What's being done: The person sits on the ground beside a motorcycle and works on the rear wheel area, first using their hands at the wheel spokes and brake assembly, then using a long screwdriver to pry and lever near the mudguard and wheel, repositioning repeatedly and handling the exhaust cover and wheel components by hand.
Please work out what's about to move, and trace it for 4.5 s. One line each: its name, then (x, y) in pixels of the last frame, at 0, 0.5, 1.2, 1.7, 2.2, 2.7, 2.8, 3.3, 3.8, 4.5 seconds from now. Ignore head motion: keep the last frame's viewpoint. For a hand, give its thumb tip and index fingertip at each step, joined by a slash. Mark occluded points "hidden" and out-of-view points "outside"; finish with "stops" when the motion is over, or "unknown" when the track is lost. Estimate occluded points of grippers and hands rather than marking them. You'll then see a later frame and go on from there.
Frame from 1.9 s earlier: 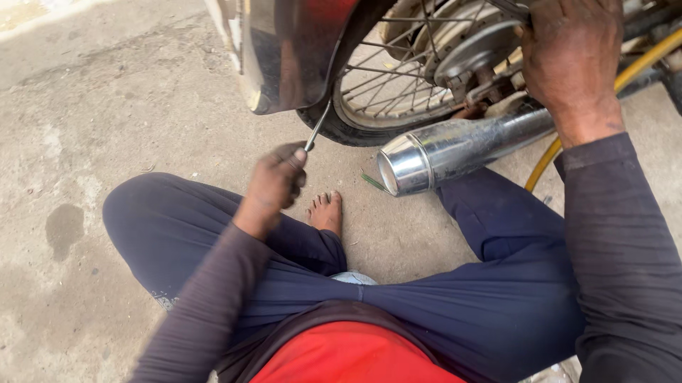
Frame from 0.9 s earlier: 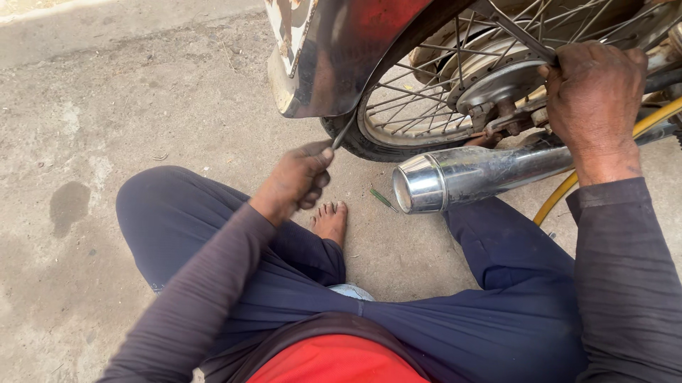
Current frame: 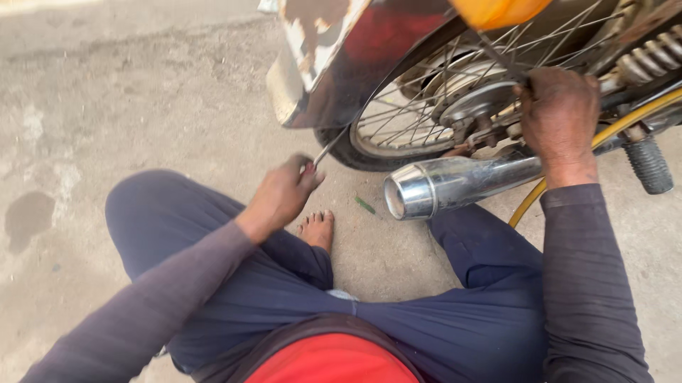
red-handled metal tire lever: (322, 154) (313, 141) (334, 153) (339, 161) (342, 207) (629, 156) (645, 147) (566, 168) (533, 223) (482, 124)
red-handled metal tire lever: (508, 65) (513, 60) (514, 67) (467, 104) stops
spoked motorcycle rear wheel with tire: (442, 96) (442, 96) (442, 96) (442, 96) (442, 96) (442, 96) (442, 96) (466, 94) (483, 95) (462, 99)
left hand: (324, 172)/(313, 160) (316, 145)/(308, 144) (334, 158)/(332, 167) (340, 170)/(345, 187) (348, 223)/(365, 213) (452, 163)/(425, 129) (493, 102)/(446, 60) (525, 55)/(467, 21) (502, 53)/(464, 45) (434, 92)/(412, 97)
right hand: (521, 92)/(531, 97) (523, 92)/(534, 98) (513, 91)/(527, 89) (478, 154)/(492, 144) (347, 245)/(368, 217) (588, 195)/(611, 180) (617, 184)/(657, 157) (564, 200)/(579, 190) (527, 247)/(528, 258) (520, 183)/(521, 139)

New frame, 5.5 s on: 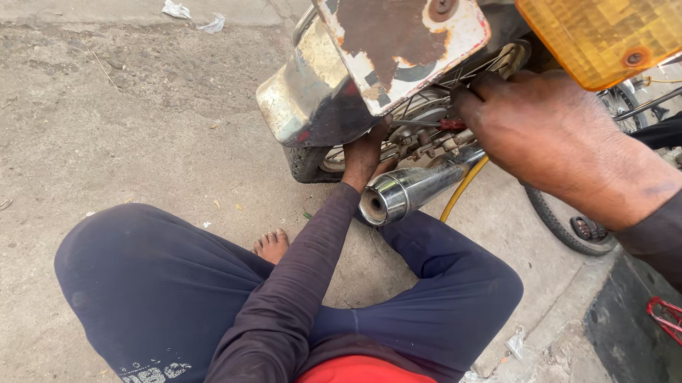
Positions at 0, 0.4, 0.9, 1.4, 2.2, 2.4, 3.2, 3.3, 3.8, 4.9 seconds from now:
red-handled metal tire lever: hidden hidden (479, 91) (443, 176) (432, 210) (456, 184) (412, 116) (416, 125) (334, 261) hidden
red-handled metal tire lever: (425, 124) (425, 124) (425, 124) (425, 124) (425, 124) (425, 124) (418, 98) (439, 113) (331, 246) (364, 249)
spoked motorcycle rear wheel with tire: (405, 117) (400, 142) (397, 139) (404, 127) (419, 117) (419, 111) (400, 116) (397, 111) (397, 119) (405, 120)
left hand: (389, 121)/(383, 114) (389, 143)/(391, 126) (394, 127)/(394, 111) (381, 152)/(376, 124) (406, 109)/(388, 104) (399, 124)/(379, 97) (272, 118)/(281, 108) (278, 121)/(281, 110) (286, 127)/(285, 117) (322, 148)/(307, 124)
right hand: (483, 117)/(471, 105) (475, 90)/(471, 82) (489, 106)/(491, 97) (466, 204)/(468, 177) (439, 235)/(430, 230) (448, 210)/(437, 213) (443, 88)/(441, 93) (434, 107)/(437, 110) (352, 269)/(350, 263) (366, 207)/(367, 162)

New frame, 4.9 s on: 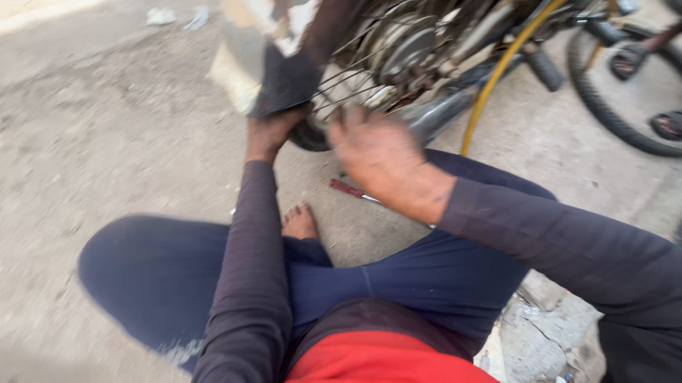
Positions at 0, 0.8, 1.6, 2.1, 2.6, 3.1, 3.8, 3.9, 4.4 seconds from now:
red-handled metal tire lever: hidden (294, 103) (315, 107) (359, 79) (415, 68) (358, 86) (343, 100) (341, 102) (332, 111)
spoked motorcycle rear wheel with tire: (389, 53) (398, 43) (394, 49) (397, 41) (393, 41) (396, 47) (395, 51) (395, 55) (387, 50)
left hand: (309, 109)/(291, 89) (289, 123)/(280, 105) (308, 107)/(290, 90) (310, 104)/(290, 80) (297, 110)/(279, 95) (318, 92)/(289, 72) (296, 116)/(279, 98) (306, 122)/(293, 110) (319, 113)/(301, 92)
right hand: (354, 156)/(342, 109) (284, 193)/(282, 182) (315, 141)/(317, 119) (373, 83)/(380, 77) (419, 100)/(432, 98) (387, 112)/(385, 93) (307, 151)/(306, 145) (325, 153)/(321, 140) (359, 142)/(340, 115)

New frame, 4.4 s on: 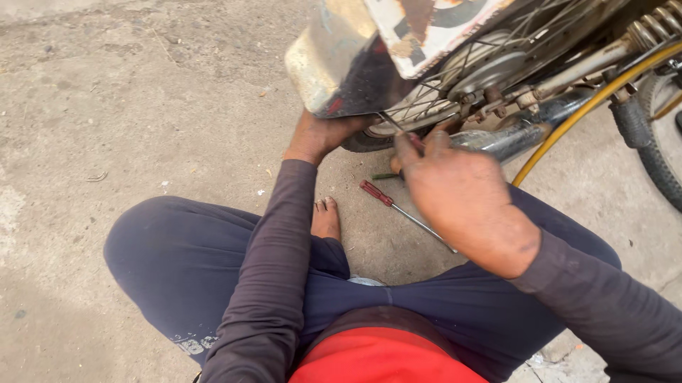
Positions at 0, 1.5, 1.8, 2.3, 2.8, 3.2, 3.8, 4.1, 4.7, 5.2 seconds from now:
red-handled metal tire lever: (400, 129) (405, 159) (409, 147) (377, 134) (377, 130) (377, 126) (421, 106) (436, 77) (431, 117) (394, 110)
spoked motorcycle rear wheel with tire: (469, 70) (468, 71) (470, 75) (471, 76) (465, 81) (468, 70) (479, 68) (481, 53) (476, 68) (475, 70)
left hand: (377, 121)/(361, 93) (373, 123)/(353, 88) (372, 126)/(355, 98) (369, 118)/(357, 93) (365, 115)/(349, 89) (370, 119)/(356, 93) (383, 114)/(363, 85) (366, 130)/(333, 89) (380, 104)/(354, 77) (367, 110)/(354, 88)
right hand: (421, 169)/(407, 135) (423, 183)/(434, 166) (424, 181)/(432, 162) (365, 179)/(379, 144) (354, 158)/(366, 143) (367, 163)/(375, 131) (436, 123)/(443, 109) (439, 91)/(454, 91) (455, 154)/(452, 122) (379, 159)/(393, 135)

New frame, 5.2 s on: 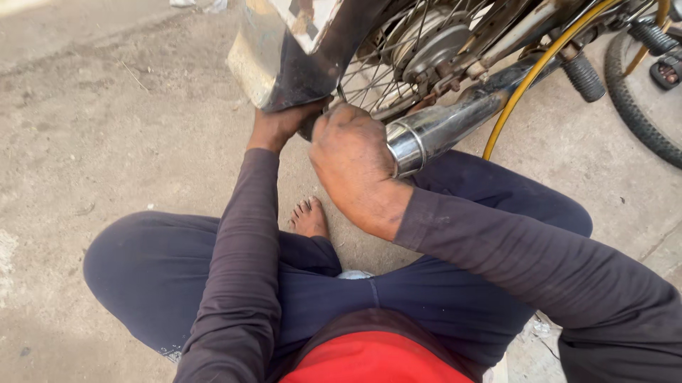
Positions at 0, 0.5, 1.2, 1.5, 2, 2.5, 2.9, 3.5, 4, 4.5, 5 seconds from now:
red-handled metal tire lever: (341, 95) (349, 94) (359, 93) (362, 93) (359, 73) (381, 81) (403, 89) (358, 60) (368, 66) (376, 70) (383, 73)
spoked motorcycle rear wheel with tire: (421, 48) (416, 47) (418, 41) (420, 45) (413, 36) (413, 45) (417, 46) (419, 45) (411, 42) (419, 42) (423, 35)
left hand: (326, 103)/(312, 85) (319, 98)/(302, 72) (307, 104)/(296, 83) (311, 102)/(293, 66) (305, 119)/(262, 89) (296, 90)/(279, 63) (299, 85)/(283, 59) (298, 80)/(287, 58) (295, 90)/(291, 72) (307, 88)/(293, 65) (327, 100)/(303, 65)
right hand: (336, 145)/(344, 119) (321, 119)/(323, 116) (330, 127)/(335, 117) (379, 116)/(376, 92) (384, 70)/(392, 69) (322, 87)/(318, 94) (407, 112)/(412, 102) (361, 130)/(365, 109) (318, 110)/(315, 103) (341, 102)/(344, 89) (397, 85)/(403, 72)

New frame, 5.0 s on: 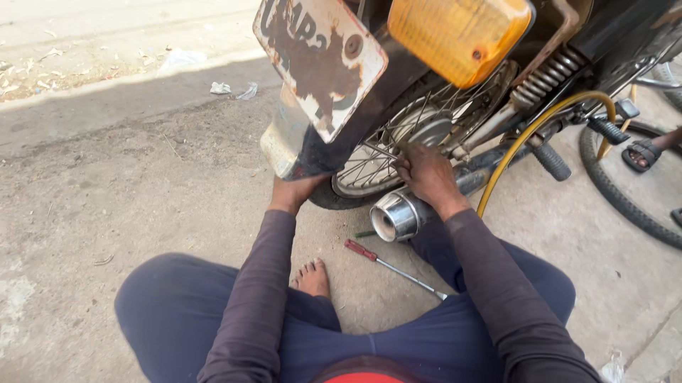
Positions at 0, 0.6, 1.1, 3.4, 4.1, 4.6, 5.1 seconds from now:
red-handled metal tire lever: (384, 153) (394, 139) (336, 182) (544, 127) (383, 161) (377, 166) (372, 171)
left hand: (336, 172)/(317, 144) (330, 179)/(312, 166) (321, 181)/(312, 160) (280, 152)/(284, 140) (339, 165)/(317, 143) (332, 171)/(317, 147) (330, 173)/(312, 143)
right hand: (395, 163)/(400, 153) (410, 143)/(411, 135) (339, 188)/(349, 192) (516, 167)/(513, 173) (415, 187)/(405, 169) (350, 186)/(356, 173) (377, 190)/(373, 179)

